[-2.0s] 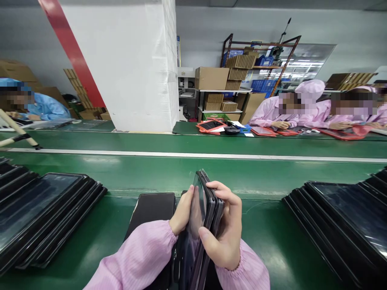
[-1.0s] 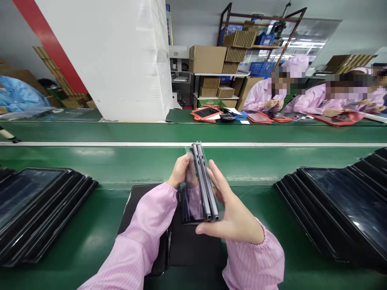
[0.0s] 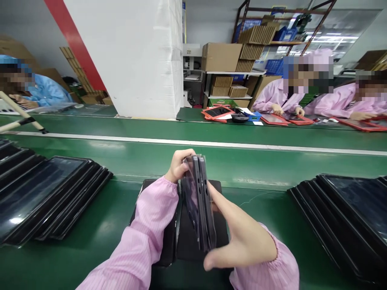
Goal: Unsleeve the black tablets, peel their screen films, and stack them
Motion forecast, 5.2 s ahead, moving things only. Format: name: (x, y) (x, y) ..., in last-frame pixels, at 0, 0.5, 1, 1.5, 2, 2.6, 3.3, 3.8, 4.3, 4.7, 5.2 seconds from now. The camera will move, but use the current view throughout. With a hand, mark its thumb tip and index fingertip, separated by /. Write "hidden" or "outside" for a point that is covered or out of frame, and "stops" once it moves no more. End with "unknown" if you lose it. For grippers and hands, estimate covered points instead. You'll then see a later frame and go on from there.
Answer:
dark gray tablet with clear film: (207, 203) (209, 194) (222, 210) (219, 198) (226, 194) (229, 193) (233, 195) (233, 197) (233, 200) (232, 211) (229, 213)
dark gray tablet with clear film: (195, 203) (196, 195) (205, 206) (208, 196) (214, 192) (217, 192) (217, 192) (218, 194) (216, 197) (217, 207) (215, 208)
left hand: (185, 163)/(191, 165) (191, 157)/(193, 160) (196, 159)/(201, 160) (204, 157)/(203, 163) (207, 156)/(206, 161) (211, 157)/(210, 158) (209, 160)/(208, 157) (211, 161)/(209, 156) (212, 163)/(209, 158) (213, 172)/(216, 164) (211, 169)/(211, 169)
right hand: (202, 272)/(202, 174) (208, 209)/(203, 168) (227, 228)/(217, 179) (224, 206)/(215, 172) (230, 200)/(220, 168) (234, 198)/(223, 168) (238, 198)/(224, 170) (239, 199)/(226, 172) (238, 206)/(226, 174) (238, 225)/(230, 184) (236, 222)/(226, 183)

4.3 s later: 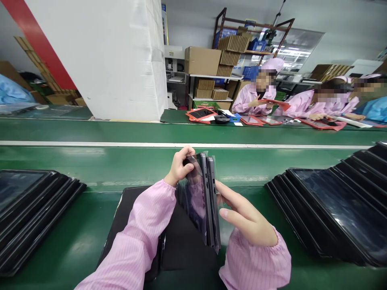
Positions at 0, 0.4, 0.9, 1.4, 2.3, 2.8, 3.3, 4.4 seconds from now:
dark gray tablet with clear film: (213, 201) (212, 213) (209, 215) (198, 195) (201, 190) (217, 210) (194, 196) (198, 195)
dark gray tablet with clear film: (197, 200) (198, 211) (196, 212) (189, 194) (190, 190) (200, 205) (185, 199) (188, 197)
left hand: (192, 166)/(191, 160) (193, 175)/(198, 166) (191, 172)/(193, 171) (181, 158)/(185, 164) (182, 155)/(187, 162) unknown
right hand: (217, 207)/(205, 176) (218, 226)/(208, 187) (216, 224)/(205, 186) (204, 198)/(194, 171) (208, 189)/(196, 168) (201, 215)/(198, 184) (189, 242)/(183, 200) (204, 256)/(189, 215)

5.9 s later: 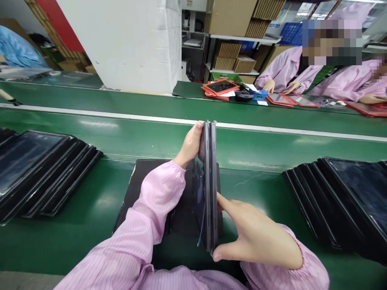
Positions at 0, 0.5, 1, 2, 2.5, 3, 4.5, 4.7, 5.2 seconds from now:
dark gray tablet with clear film: (214, 187) (217, 192) (218, 197) (224, 209) (231, 212) (237, 214) (226, 187) (228, 186) (225, 204)
dark gray tablet with clear film: (204, 187) (207, 192) (208, 197) (211, 208) (217, 211) (219, 210) (212, 184) (213, 183) (212, 203)
left hand: (199, 121)/(207, 132) (202, 124)/(212, 132) (206, 125)/(214, 135) (213, 134)/(222, 143) (224, 144)/(242, 147) (230, 149)/(248, 144) (208, 132)/(212, 147) (209, 131)/(210, 146) (186, 141)/(195, 153)
right hand: (212, 258)/(204, 184) (214, 261)/(204, 187) (219, 265)/(205, 187) (214, 241)/(213, 176) (214, 243)/(213, 178) (212, 223)/(214, 205) (198, 202)/(204, 206) (197, 201)/(202, 203) (221, 208)/(209, 191)

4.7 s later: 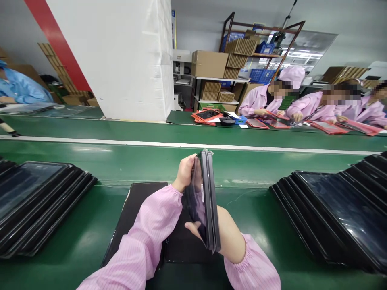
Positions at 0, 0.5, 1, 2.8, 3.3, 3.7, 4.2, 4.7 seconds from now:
dark gray tablet with clear film: (213, 201) (212, 218) (174, 216) (162, 203) (166, 203) (147, 199) (160, 211) (187, 207)
dark gray tablet with clear film: (201, 200) (200, 218) (140, 230) (132, 207) (133, 206) (131, 208) (129, 211) (138, 217)
left hand: (193, 155)/(197, 167) (174, 164)/(184, 173) (131, 221)/(155, 198) (151, 238)/(156, 222) (151, 245)/(158, 221) unknown
right hand: (188, 219)/(193, 221) (209, 224)/(199, 209) (188, 223)/(188, 208) unknown

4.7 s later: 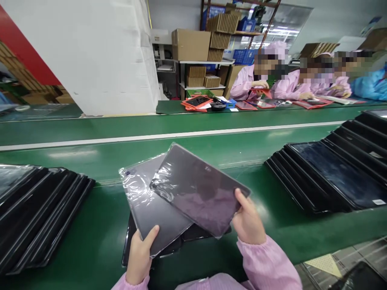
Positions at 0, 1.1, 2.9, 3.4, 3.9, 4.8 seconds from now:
dark gray tablet with clear film: (200, 189) (187, 182) stops
dark gray tablet with clear film: (151, 207) (147, 200) (169, 190) (158, 192) (146, 195) (174, 201)
left hand: (155, 223)/(153, 220) (141, 227)/(139, 219) (158, 227)/(152, 219) unknown
right hand: (236, 189)/(229, 188) (191, 221)/(187, 218) unknown

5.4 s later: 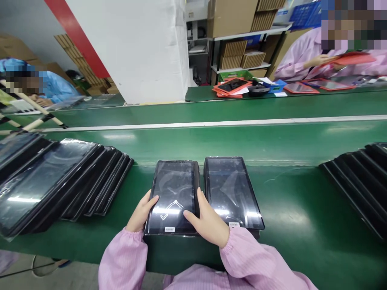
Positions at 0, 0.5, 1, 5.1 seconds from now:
dark gray tablet with clear film: (232, 192) (232, 192) (233, 196) (220, 198)
left hand: (161, 194)/(162, 188) (162, 196)/(159, 186) (218, 193)/(208, 179) unknown
right hand: (186, 210)/(200, 189) (189, 215)/(199, 187) (253, 210)/(258, 190) outside

